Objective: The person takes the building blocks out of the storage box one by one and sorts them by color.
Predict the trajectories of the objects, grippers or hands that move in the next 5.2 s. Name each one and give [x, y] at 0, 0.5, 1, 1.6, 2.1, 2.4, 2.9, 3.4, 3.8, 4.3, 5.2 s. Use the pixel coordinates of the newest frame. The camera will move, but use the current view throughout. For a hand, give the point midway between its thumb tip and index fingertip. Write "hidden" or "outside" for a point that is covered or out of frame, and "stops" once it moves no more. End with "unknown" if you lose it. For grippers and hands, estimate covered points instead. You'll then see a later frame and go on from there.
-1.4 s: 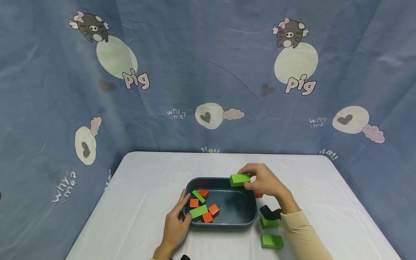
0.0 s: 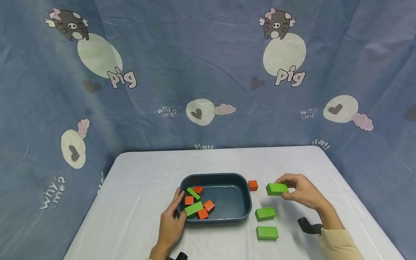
green rectangular block: [277, 189] [291, 198] [295, 207] [292, 209] [288, 209] stops
right hand: [271, 190] [284, 199] [287, 206] [284, 209] [284, 199] [277, 192] [261, 181] [243, 171] [229, 170] [216, 173] [201, 184]

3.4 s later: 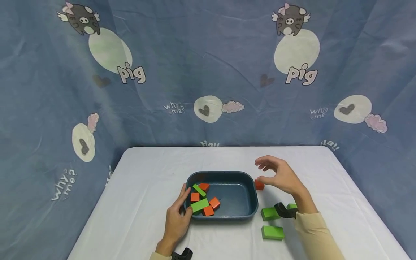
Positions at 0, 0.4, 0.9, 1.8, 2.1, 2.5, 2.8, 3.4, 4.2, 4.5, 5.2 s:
orange-red cube: [214, 203] [214, 203] [214, 203] [214, 203] [214, 203] [214, 203] [214, 203] [214, 203] [214, 201] [212, 197] [219, 185]
right hand: [250, 170] [237, 168] [223, 171] [208, 182] [207, 183] [206, 185] [205, 190] [207, 203] [209, 201] [208, 197] [213, 185]

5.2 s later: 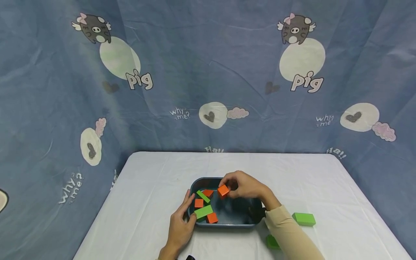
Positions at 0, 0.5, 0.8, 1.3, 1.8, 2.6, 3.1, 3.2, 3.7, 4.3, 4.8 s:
orange-red cube: [224, 191] [239, 178] [253, 174] [273, 176] [281, 182] [281, 188] [281, 190] stops
right hand: [217, 191] [233, 179] [247, 175] [266, 177] [276, 182] [275, 189] [276, 191] [275, 192] [273, 188] [272, 177] [260, 167]

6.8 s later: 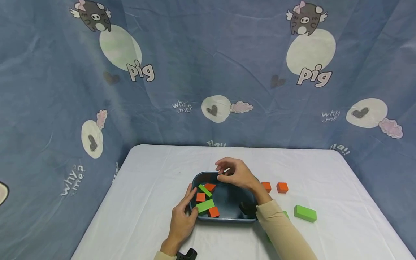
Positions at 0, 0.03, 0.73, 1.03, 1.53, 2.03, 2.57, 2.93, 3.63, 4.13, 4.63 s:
orange-red wedge block: [210, 187] [210, 187] [210, 187] [210, 187] [214, 191] [220, 195] [219, 194] [221, 193] [222, 186] [243, 174] [266, 171]
right hand: [211, 171] [211, 172] [206, 185] [206, 188] [208, 194] [212, 198] [215, 195] [214, 194] [215, 187] [237, 175] [258, 173]

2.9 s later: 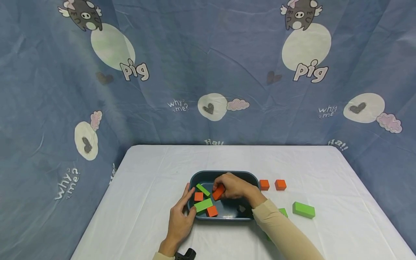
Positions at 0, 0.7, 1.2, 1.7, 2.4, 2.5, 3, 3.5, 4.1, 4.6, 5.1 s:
orange-red wedge block: [218, 192] [220, 185] [241, 172] [263, 169] [293, 171] [296, 172] [304, 180] [302, 183] [301, 184] stops
right hand: [212, 193] [213, 186] [234, 174] [255, 171] [285, 173] [287, 175] [294, 181] [293, 184] [291, 186] [295, 178] [280, 171]

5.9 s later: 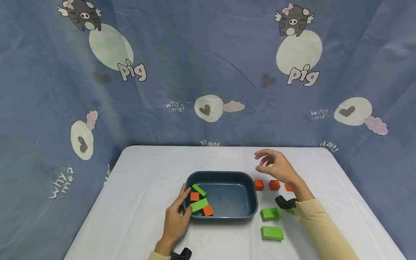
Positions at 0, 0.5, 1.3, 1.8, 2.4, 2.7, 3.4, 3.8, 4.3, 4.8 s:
thin green block: [199, 190] [199, 190] [199, 190] [199, 190] [199, 190] [198, 189] [199, 189] [200, 189] [201, 187] [211, 178]
right hand: [249, 162] [232, 162] [208, 167] [201, 176] [196, 185] [194, 187] [196, 188] [199, 190] [199, 186] [210, 179]

